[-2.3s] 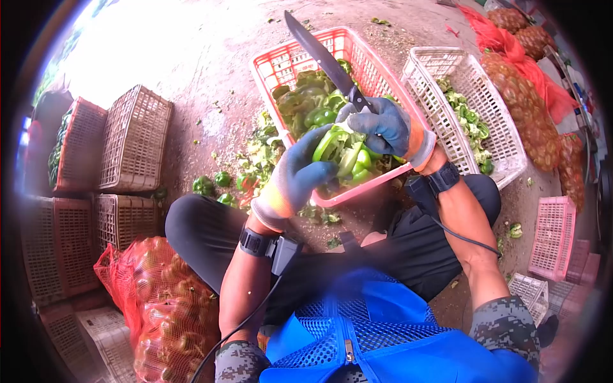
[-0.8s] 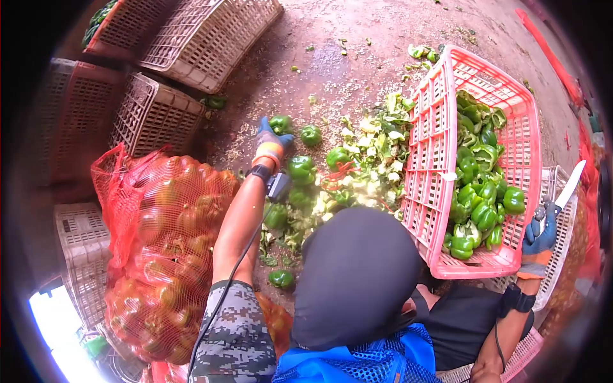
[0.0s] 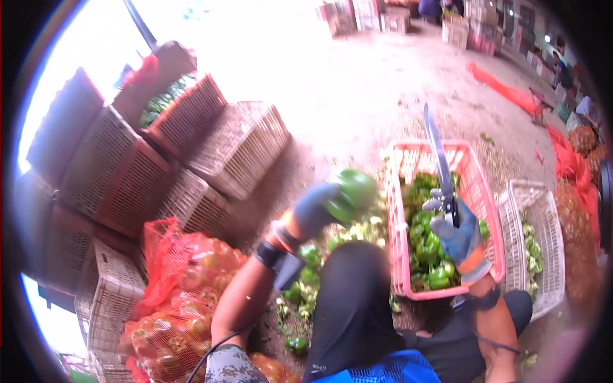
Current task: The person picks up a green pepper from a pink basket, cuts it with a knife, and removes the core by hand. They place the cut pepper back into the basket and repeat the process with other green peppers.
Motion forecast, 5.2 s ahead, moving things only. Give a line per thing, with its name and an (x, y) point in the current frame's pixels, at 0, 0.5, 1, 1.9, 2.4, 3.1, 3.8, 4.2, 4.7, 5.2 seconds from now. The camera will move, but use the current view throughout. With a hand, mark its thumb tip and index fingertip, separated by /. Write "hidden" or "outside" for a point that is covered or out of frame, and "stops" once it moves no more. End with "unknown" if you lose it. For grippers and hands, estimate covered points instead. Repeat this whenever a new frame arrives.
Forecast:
large knife with black handle: (442, 168) (498, 177) (483, 192) (483, 225) (542, 233) (573, 229) (491, 222) (478, 223) (461, 224) (445, 224)
large green bell pepper: (351, 194) (466, 246) (456, 247) (475, 228) (550, 246) (538, 249) (476, 234) (464, 228) (454, 222) (441, 223)
left hand: (336, 186)/(361, 188) (463, 217)/(477, 231) (461, 268)/(460, 232) (466, 223)/(479, 215) (553, 249)/(551, 237) (540, 254)/(543, 240) (484, 237)/(490, 219) (473, 241)/(476, 222) (456, 220)/(459, 213) (440, 239)/(444, 223)
right hand: (433, 219)/(434, 197) (487, 236)/(477, 229) (469, 237)/(468, 229) (488, 262)/(497, 253) (543, 271)/(548, 266) (560, 262)/(548, 260) (495, 272)/(492, 267) (455, 263)/(457, 257) (455, 254)/(454, 248) (460, 266)/(455, 260)

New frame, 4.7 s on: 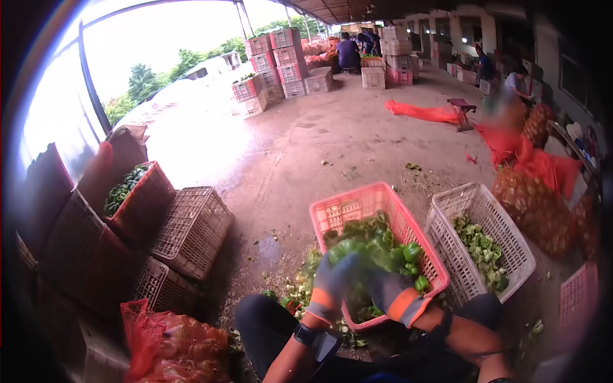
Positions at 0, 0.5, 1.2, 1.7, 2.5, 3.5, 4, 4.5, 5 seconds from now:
large knife with black handle: (356, 254) (344, 259) (371, 230) (385, 214) (368, 244) (354, 241) (363, 249) (375, 242) (374, 236)
large green bell pepper: (351, 255) (344, 259) (340, 266) (349, 279) (366, 281) (360, 282) (365, 275) (382, 276) (380, 276)
left hand: (350, 253)/(355, 246) (345, 272)/(347, 258) (342, 272)/(343, 268) (349, 285)/(353, 262) (371, 288)/(363, 256) (362, 295)/(357, 263) (362, 287)/(358, 259) (379, 273)/(379, 268) (371, 270)/(375, 269)
right hand: (371, 280)/(372, 275) (369, 287)/(367, 284) (359, 271)/(364, 239) (377, 249)/(379, 245) (369, 267)/(363, 268) (357, 280)/(365, 284) (365, 274)/(381, 268) (380, 284)/(389, 283) (380, 273)/(379, 282)

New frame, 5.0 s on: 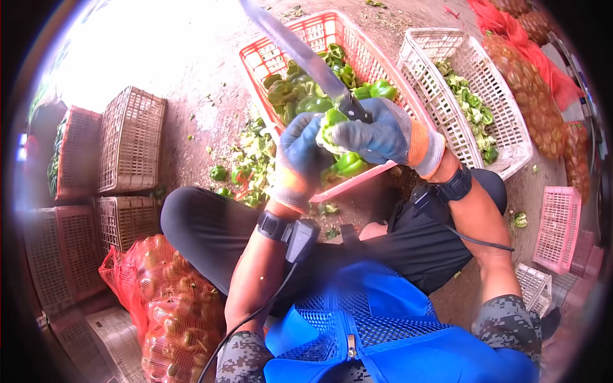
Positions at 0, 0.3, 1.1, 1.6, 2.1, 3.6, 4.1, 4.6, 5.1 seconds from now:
large knife with black handle: (311, 62) (363, 66) (365, 69) (512, 54) (425, 23) (181, 163) (311, 104) (313, 100) (320, 43)
large green bell pepper: (334, 130) (343, 111) (353, 127) (484, 72) hidden hidden hidden hidden hidden
green bell pepper: hidden hidden hidden hidden (213, 258) (157, 168) (301, 112) (276, 117) (289, 118)
left hand: (320, 119)/(327, 118) (322, 130)/(325, 126) (342, 131)/(347, 123) (351, 126)/(347, 104) (181, 234)/(171, 225) (139, 160)/(158, 132) (252, 91)/(312, 93) (249, 100)/(290, 101) (297, 125)/(293, 102)
right hand: (329, 127)/(334, 142) (354, 98)/(350, 108) (355, 105)/(359, 122) (491, 65)/(495, 68) (418, 61)/(416, 66) (254, 202)/(253, 172) (335, 141)/(338, 129) (356, 132)/(362, 131) (345, 79)/(345, 110)

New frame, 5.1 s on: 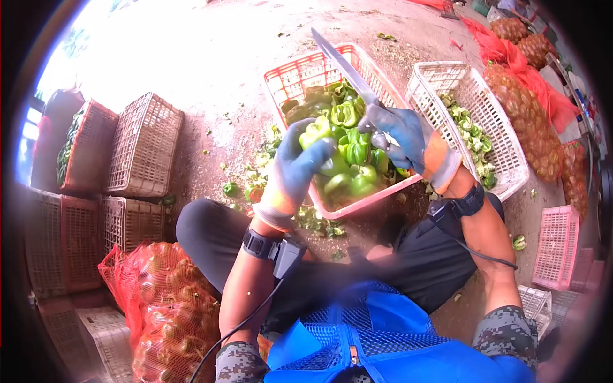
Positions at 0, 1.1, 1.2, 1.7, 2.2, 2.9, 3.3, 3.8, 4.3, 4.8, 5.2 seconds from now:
large knife with black handle: (351, 75) (333, 106) (331, 103) (345, 100) (343, 100) (365, 149) (383, 87) (439, 84) (468, 84) (381, 82) (274, 109)
green bell pepper: (317, 137) (344, 153) (344, 152) (351, 163) (350, 156) (343, 159) (377, 134) (406, 132) hidden hidden hidden
green bell pepper: (223, 239) (223, 239) (223, 239) (223, 239) (223, 239) (223, 239) (223, 239) (223, 239) (223, 239) (221, 235) (159, 205)
left hand: (328, 142)/(322, 124) (348, 173)/(345, 135) (346, 170)/(342, 133) (363, 186)/(357, 137) (351, 177)/(347, 133) (354, 172)/(350, 142) (356, 143)/(342, 120) (350, 139)/(345, 127) (213, 240)/(198, 237) (227, 237)/(215, 231) (143, 208)/(164, 193)
right hand: (370, 107)/(366, 134) (347, 165)/(357, 165) (347, 163)/(356, 163) (358, 166)/(354, 161) (352, 164)/(353, 158) (365, 165)/(365, 145) (382, 144)/(383, 139) (406, 142)/(406, 128) (467, 108)/(471, 116) (387, 114)/(392, 118) (302, 150)/(295, 148)

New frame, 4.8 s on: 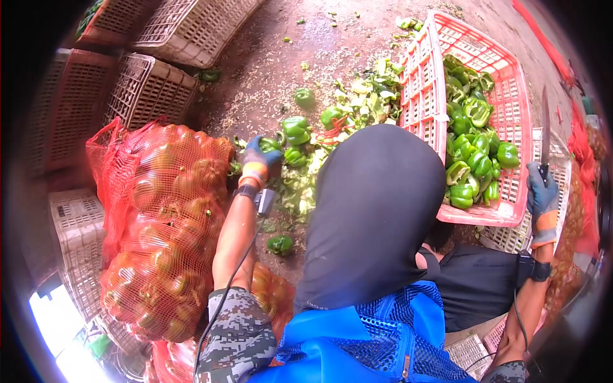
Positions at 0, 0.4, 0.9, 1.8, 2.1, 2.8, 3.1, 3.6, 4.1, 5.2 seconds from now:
large knife with black handle: (545, 139) (522, 111) (578, 179) hidden hidden (534, 139) (540, 140) (521, 149) (540, 130) (580, 162)
green bell pepper: (269, 147) (259, 90) (591, 212) (555, 154) (546, 156) (542, 148) (544, 155) (541, 153) (560, 161) (532, 162)
left hand: (277, 153)/(262, 138) (213, 80)/(275, 70) (601, 198)/(597, 179) (558, 163)/(553, 139) (555, 151)/(540, 136) (556, 146)/(535, 119) (553, 133)/(541, 129) (555, 141)/(534, 119) (566, 161)/(551, 144) (531, 177)/(534, 133)
right hand: (532, 166)/(529, 168) (515, 175)/(505, 162) (552, 242)/(558, 222) (534, 202)/(536, 185) (532, 202)/(531, 192) (523, 192)/(525, 187) (527, 196)/(528, 190) (510, 204)/(515, 197) (524, 189)/(525, 184) (558, 199)/(549, 180)

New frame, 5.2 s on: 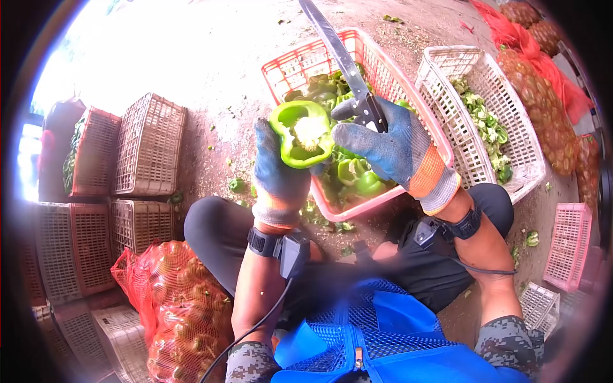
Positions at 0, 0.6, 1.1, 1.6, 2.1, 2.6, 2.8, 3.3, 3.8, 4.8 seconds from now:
large knife with black handle: (347, 65) (329, 78) (310, 87) (318, 91) (318, 95) (294, 171) (324, 156) (308, 128) (331, 150) (332, 102)
green bell pepper: (303, 133) (316, 150) (322, 148) (329, 133) (319, 148) (325, 181) (331, 177) (333, 174) (320, 160) (312, 151)
left hand: (320, 141)/(287, 112) (253, 159)/(310, 119) (282, 132)/(311, 118) (324, 129)/(324, 122) (318, 142)/(318, 129) (329, 174)/(328, 151) (318, 157)/(340, 158) (326, 160)/(327, 140) (315, 153)/(306, 140) (302, 145)/(298, 141)
right hand: (333, 133)/(340, 122) (325, 163)/(333, 126) (325, 165)/(335, 115) (330, 151)/(345, 127) (326, 147)/(325, 130) (343, 190)/(331, 161) (337, 193)/(339, 162) (332, 187)/(343, 183) (319, 179)/(336, 165) (317, 161)/(328, 165)

